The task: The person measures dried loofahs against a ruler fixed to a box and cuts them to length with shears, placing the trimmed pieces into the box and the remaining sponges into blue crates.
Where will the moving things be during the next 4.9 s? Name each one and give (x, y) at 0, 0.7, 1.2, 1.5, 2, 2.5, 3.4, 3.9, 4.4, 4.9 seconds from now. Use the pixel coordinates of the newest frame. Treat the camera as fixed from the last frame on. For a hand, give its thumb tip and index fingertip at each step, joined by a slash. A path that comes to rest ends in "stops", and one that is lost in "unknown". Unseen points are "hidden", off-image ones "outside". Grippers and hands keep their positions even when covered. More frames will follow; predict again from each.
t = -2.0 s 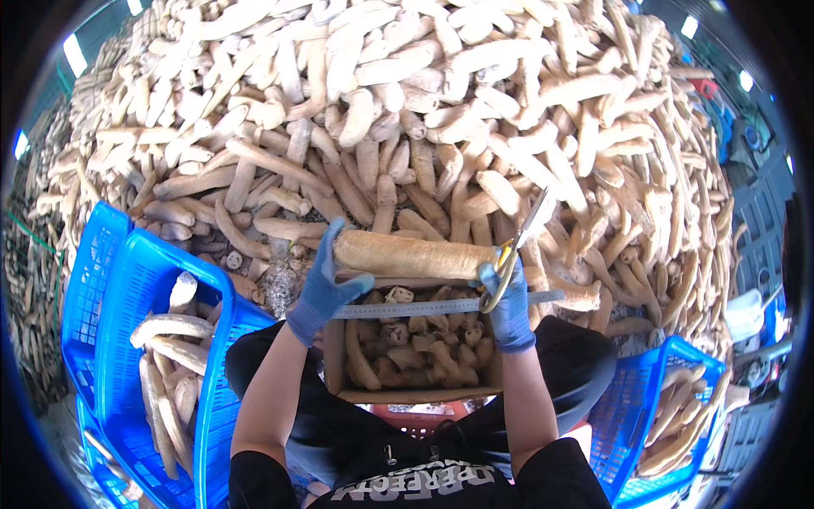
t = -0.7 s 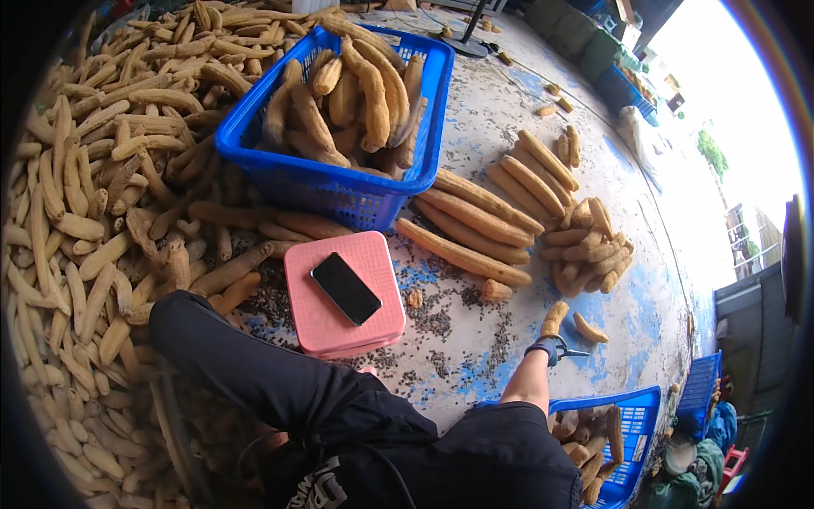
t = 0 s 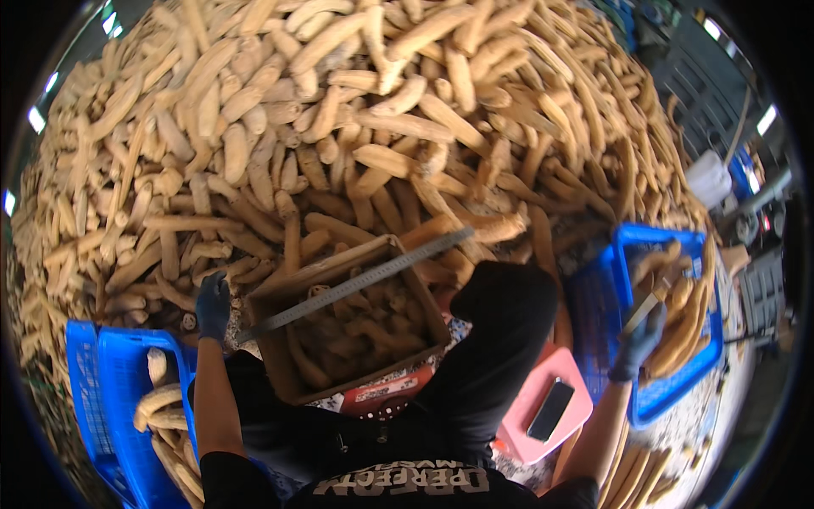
yellow-handled shears: (649, 303) (408, 177) (352, 234) (363, 245) (404, 193) (441, 219) (452, 234) (434, 237) (430, 178) (398, 189)
long bent loofah: (432, 160) (383, 158) (271, 189) (273, 192) (297, 244) (300, 257) (302, 275) (294, 246) (288, 259) (200, 258)
left hand: (225, 283)/(222, 275) (243, 284)/(238, 273) (249, 259)/(247, 248) (269, 280)/(234, 255) (267, 296)/(234, 261) (285, 300)/(255, 257) (291, 303)/(280, 262) (283, 308)/(267, 260) (235, 325)/(225, 290) (170, 337)/(182, 321)
right hand: (642, 310)/(653, 298) (409, 190)/(418, 181) (357, 227)/(355, 224) (370, 251)/(368, 229) (380, 211)/(385, 203) (432, 221)/(425, 224) (446, 240)/(435, 246) (424, 245)/(419, 245) (408, 181)/(418, 183) (390, 192)/(381, 190)

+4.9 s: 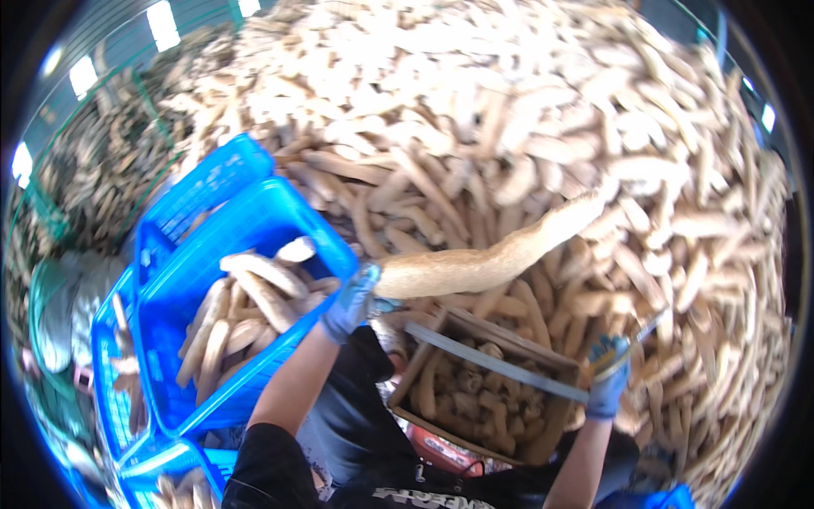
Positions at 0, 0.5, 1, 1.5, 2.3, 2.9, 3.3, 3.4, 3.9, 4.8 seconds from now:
yellow-handled shears: (626, 349) (623, 330) (621, 317) (612, 254) (624, 259) (631, 283) (628, 382) (617, 389) (633, 376) (602, 389)
long bent loofah: (493, 265) (213, 162) (261, 186) hidden hidden hidden hidden hidden hidden hidden
curved loofah: hidden hidden hidden (598, 230) (597, 233) (598, 241) (569, 293) (551, 297) (541, 255) (569, 318)
left hand: (376, 269)/(392, 265) (224, 216)/(246, 207) (483, 279)/(492, 288) (486, 290)/(486, 296) (493, 302)/(497, 305) (494, 298)/(497, 301) (497, 273)/(490, 250) (492, 268)/(481, 242) (464, 263)/(460, 242) (509, 308)/(509, 254)
right hand: (622, 346)/(615, 336) (602, 358)/(593, 351) (613, 326)/(635, 326) (602, 254)/(613, 267) (613, 262)/(629, 273) (626, 294)/(635, 299) (611, 397)/(640, 377) (600, 398)/(631, 382) (629, 374)/(648, 372) (596, 389)/(588, 382)

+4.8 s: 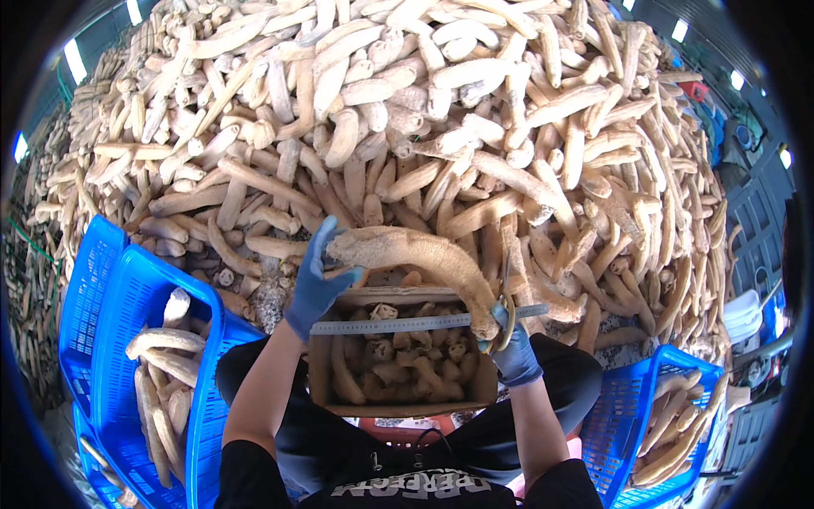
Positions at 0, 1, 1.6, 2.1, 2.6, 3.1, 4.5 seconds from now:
yellow-handled shears: (505, 303) (445, 346) (448, 344) (434, 341) (424, 338) (421, 345) (424, 360)
curved loofah: (426, 252) (379, 288) (369, 314) (363, 325) (340, 333) (329, 331) (357, 358)
left hand: (356, 273)/(331, 220) (387, 277)/(374, 241) (369, 276)/(371, 258) (362, 292)/(374, 278) (339, 285)/(367, 291) (338, 275)/(367, 282) (378, 340)/(380, 313)
right hand: (497, 307)/(486, 303) (461, 352)/(441, 344) (443, 364)/(432, 359) (427, 360)/(444, 336) (414, 364)/(432, 333) (410, 373)/(428, 349) (409, 383)/(427, 357)

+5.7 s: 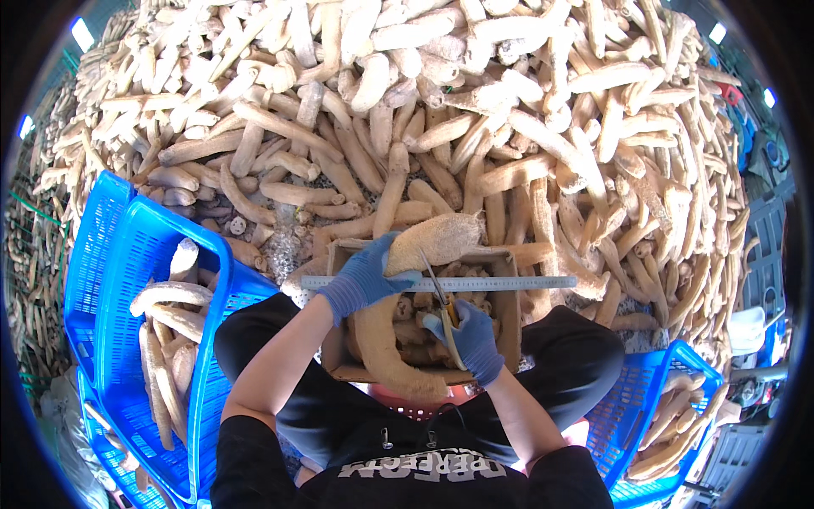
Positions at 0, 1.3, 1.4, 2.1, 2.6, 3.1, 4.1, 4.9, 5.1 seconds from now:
yellow-handled shears: (446, 308) (441, 316) (441, 317) (454, 304) (443, 305) (441, 308) (439, 328) (412, 341) (403, 343)
curved loofah: (373, 312) (385, 273) (384, 274) (353, 298) (355, 294) (367, 297) (371, 347) stops
short loofah end piece: hidden hidden hidden (421, 220) (418, 208) (423, 215) (449, 286) (359, 236) (325, 253)
left hand: (415, 284)/(394, 239) (402, 282)/(394, 230) (402, 285)/(392, 234) (386, 272)/(385, 236) (383, 266)/(382, 232) (391, 276)/(388, 241) (397, 327)/(412, 294) (325, 245)/(353, 197) (300, 288)/(299, 219)
right hand: (425, 322)/(450, 314) (426, 327)/(448, 330) (424, 328)/(446, 331) (435, 320)/(452, 304) (426, 327)/(441, 299) (423, 330)/(443, 295) (428, 345)/(444, 329) (393, 354)/(411, 337) (386, 362)/(404, 341)

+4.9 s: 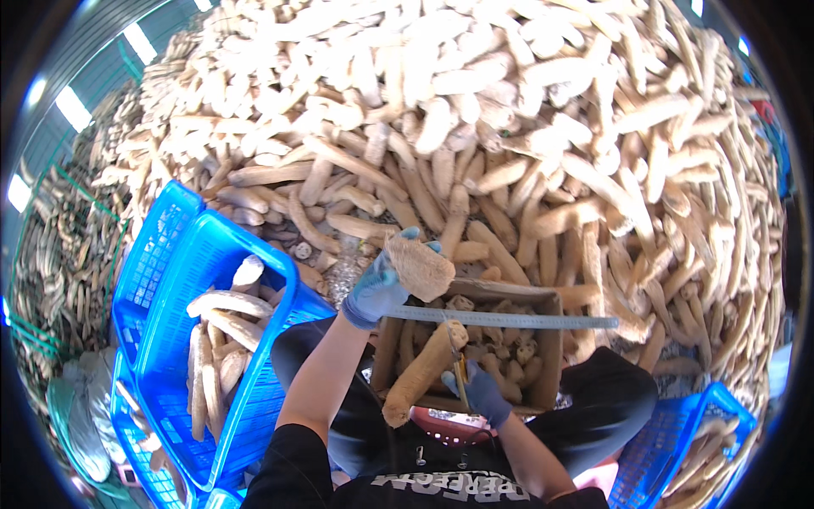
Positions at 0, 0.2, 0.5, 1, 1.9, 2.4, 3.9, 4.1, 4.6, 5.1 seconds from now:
yellow-handled shears: (459, 370) (451, 371) hidden hidden (496, 357) (560, 315) (500, 346) (502, 342) (524, 313) (538, 324)
curved loofah: (422, 372) (421, 372) (426, 365) (433, 360) (394, 294) (475, 300) (430, 331) (425, 338) (433, 320) (450, 289)
short loofah end piece: (421, 267) (390, 277) (332, 287) hidden hidden hidden hidden hidden hidden hidden
left hand: (391, 272)/(417, 233) (366, 305)/(371, 247) (303, 280)/(311, 276) (128, 401)/(131, 393) (401, 301)/(387, 283) (365, 283)/(363, 267) (451, 336)/(444, 303) (457, 322)/(450, 299) (453, 341)/(464, 300) (415, 322)/(399, 267)
right hand: (440, 380)/(459, 367) (433, 387)/(452, 371) (446, 378)/(454, 367) (464, 348)/(458, 340) (484, 364)/(475, 364) (535, 334)/(549, 315) (484, 347)/(498, 338) (485, 348)/(499, 346) (497, 332)/(504, 322) (519, 327)/(519, 323)

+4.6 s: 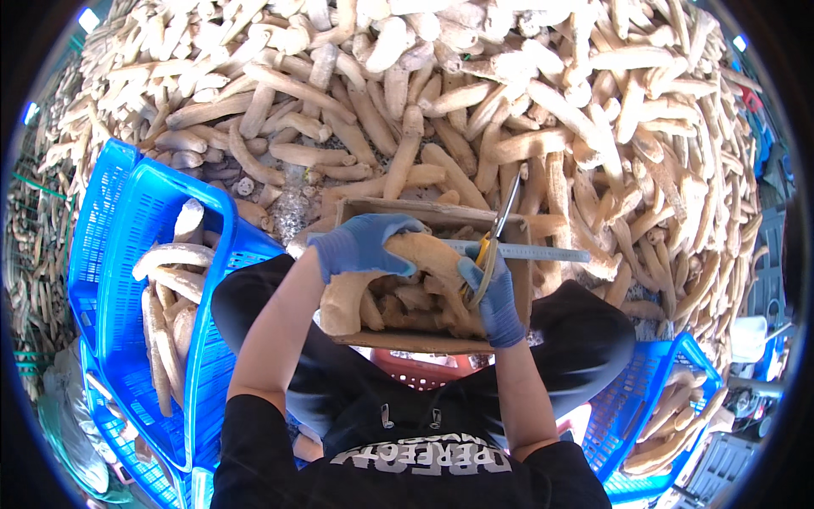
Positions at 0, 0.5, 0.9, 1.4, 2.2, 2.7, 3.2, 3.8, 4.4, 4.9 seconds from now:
yellow-handled shears: (491, 242) (507, 254) (559, 281) outside (685, 344) (534, 175) (537, 173) (517, 188) (540, 220) (498, 235)
curved loofah: (388, 251) (406, 214) (480, 212) (650, 473) hidden hidden hidden hidden hidden hidden
long thick loofah: (532, 145) (532, 145) (532, 145) (532, 145) (532, 145) (532, 145) (539, 138) (446, 94) (389, 151) (362, 135)
left hand: (412, 274)/(422, 227) (366, 253)/(346, 191) (376, 208)/(386, 165) (540, 252)/(548, 232) (342, 150)/(350, 138) (343, 188)/(341, 169) (367, 200)/(365, 179) (443, 155)/(391, 98) (333, 136)/(354, 115) (406, 192)/(359, 145)
right hand: (462, 263)/(469, 252) (486, 257)/(485, 253) (539, 288)/(538, 283) outside (673, 349)/(671, 352) (541, 191)/(552, 173) (535, 184)/(545, 176) (510, 224)/(532, 189) (539, 231)/(527, 215) (471, 260)/(477, 242)

